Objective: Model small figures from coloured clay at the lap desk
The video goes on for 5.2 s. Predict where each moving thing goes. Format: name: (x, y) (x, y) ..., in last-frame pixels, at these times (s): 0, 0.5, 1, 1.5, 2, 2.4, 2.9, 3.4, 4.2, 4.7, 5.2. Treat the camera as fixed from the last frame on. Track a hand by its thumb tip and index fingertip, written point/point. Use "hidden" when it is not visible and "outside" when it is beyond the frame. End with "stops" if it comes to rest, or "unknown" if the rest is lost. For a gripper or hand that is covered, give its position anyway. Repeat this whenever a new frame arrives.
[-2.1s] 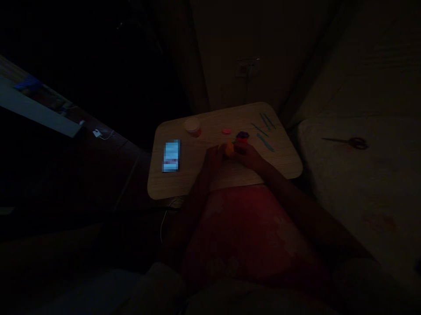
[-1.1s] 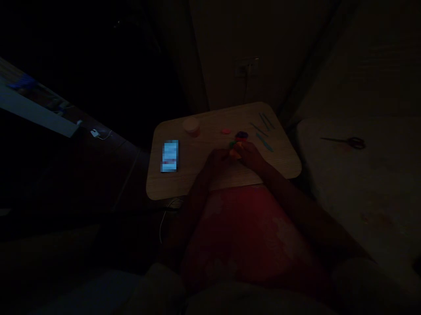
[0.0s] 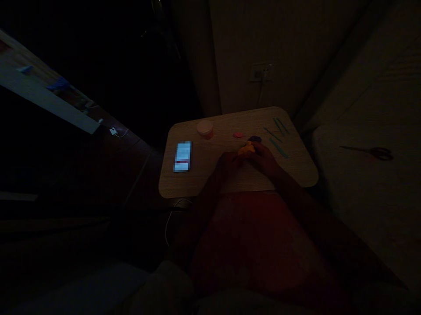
left hand: (245, 153)/(240, 166) (239, 150)/(242, 162) (244, 152)/(244, 159) (247, 155)/(246, 157) (246, 154)/(243, 162) (246, 151)/(243, 163) (247, 156)/(247, 162) (247, 153)/(251, 156) (241, 152)/(242, 158) (243, 159)/(246, 158) (245, 165)/(249, 161)
right hand: (245, 151)/(245, 148) (248, 149)/(246, 150) (244, 151)/(243, 151) (244, 154)/(241, 152) (241, 158)/(241, 156) (243, 155)/(242, 156) (251, 144)/(246, 153) (244, 159)/(249, 156) (244, 160)/(243, 152) (240, 162)/(239, 152) (246, 151)/(247, 155)

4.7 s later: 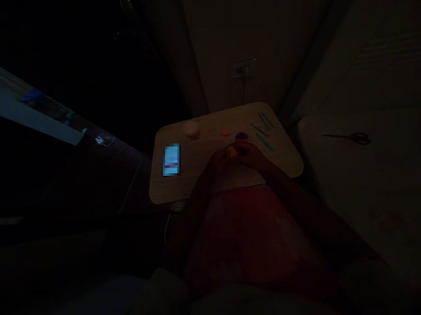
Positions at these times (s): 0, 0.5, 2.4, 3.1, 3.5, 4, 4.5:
orange clay star: (232, 152) (237, 150) (231, 155) (233, 156) (228, 156) (230, 151) (223, 149)
left hand: (231, 157)/(235, 156) (234, 163)/(238, 159) (235, 159)/(231, 155) (241, 164)/(237, 149) (235, 154)/(235, 157) (228, 148)/(233, 151) (229, 146)/(227, 146)
right hand: (229, 161)/(227, 150) (232, 149)/(235, 153) (227, 163)/(231, 163) (230, 152)/(233, 160) (231, 151)/(232, 165) (229, 153)/(235, 164) (233, 145)/(232, 161)

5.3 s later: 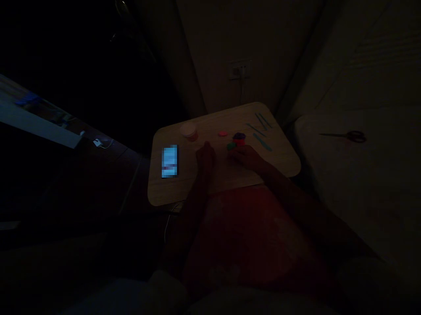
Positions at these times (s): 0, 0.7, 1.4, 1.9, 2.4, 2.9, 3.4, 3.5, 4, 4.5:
orange clay star: hidden hidden hidden (205, 144) (209, 144) (224, 149) (220, 150) (219, 154) hidden hidden
right hand: (228, 153)/(228, 160) (227, 154)/(228, 161) (227, 155)/(228, 160) (227, 155)/(227, 160) (227, 155)/(229, 161) (247, 134)/(247, 146) (243, 138)/(245, 128) (242, 137)/(244, 130) (241, 138)/(243, 134) (238, 138)/(235, 136)

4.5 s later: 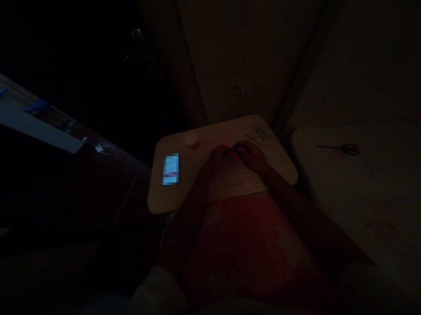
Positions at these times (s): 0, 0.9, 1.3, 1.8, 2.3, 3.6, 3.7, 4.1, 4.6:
left hand: (233, 157)/(231, 153) (233, 154)/(231, 153) (234, 154)/(233, 156) (232, 153)/(230, 156) (226, 145)/(225, 156) (239, 153)/(241, 151) (238, 153)/(238, 154) (240, 154)/(233, 160) (222, 145)/(225, 151)
right hand: (238, 148)/(235, 146) (241, 145)/(237, 146) (242, 144)/(235, 148) (234, 154)/(232, 152) (244, 144)/(241, 149) (240, 151)/(230, 151) (242, 150)/(231, 152) (239, 151)/(234, 155) (244, 145)/(237, 154)

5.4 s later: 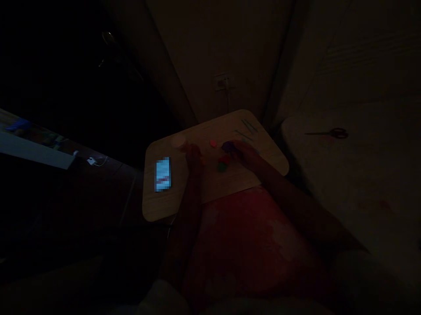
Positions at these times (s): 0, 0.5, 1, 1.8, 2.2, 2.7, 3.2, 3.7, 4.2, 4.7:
purple clay piece: (228, 147) (228, 147) (233, 144) (234, 151) (236, 149) (237, 148) (239, 146) (241, 146) (226, 163) (225, 165)
red clay star: (224, 160) (224, 160) (224, 156) (224, 152) (225, 151) (229, 145) (230, 144) stops
green clay piece: (222, 166) (222, 166) (219, 160) (216, 157) (215, 158) (218, 159) (221, 152) (214, 155) (211, 153) (220, 155)
left hand: (196, 142)/(198, 153) (215, 153)/(213, 152) (225, 159)/(223, 152) (225, 155)/(222, 152) (221, 154)/(221, 154) (223, 156)/(219, 161) (223, 155)/(225, 147) (219, 152)/(216, 158) (205, 143)/(212, 150) (220, 153)/(221, 156)
right hand: (231, 141)/(227, 146) (231, 143)/(228, 144) (231, 147)/(235, 142) (226, 157)/(224, 151) (228, 152)/(227, 149) (232, 149)/(231, 146) (234, 147)/(233, 145) (233, 146)/(234, 144) (219, 172)/(218, 162) (221, 158)/(226, 162)

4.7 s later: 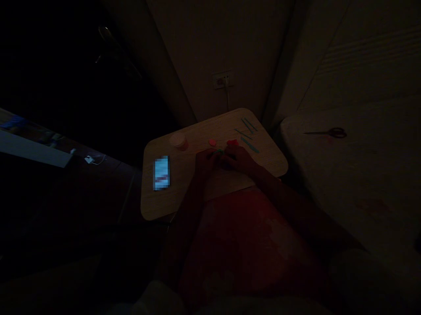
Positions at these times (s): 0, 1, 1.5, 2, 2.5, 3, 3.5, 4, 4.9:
green clay piece: (219, 154) (224, 153) (228, 147) (221, 153) (219, 152) (223, 151) (223, 154) (223, 157) (224, 151)
left hand: (219, 152)/(220, 155) (228, 154)/(222, 160) (224, 155)/(223, 157) (227, 155)/(223, 155) (221, 150)/(217, 155) (225, 154)/(220, 158) (226, 152)/(222, 161) (223, 150)/(219, 161) (229, 156)/(223, 154)
right hand: (220, 157)/(225, 161) (221, 154)/(229, 160) (228, 145)/(230, 155) (225, 149)/(228, 161) (220, 159)/(225, 161) (223, 152)/(230, 157) (222, 154)/(230, 161) (224, 151)/(229, 159) (226, 151)/(220, 151)

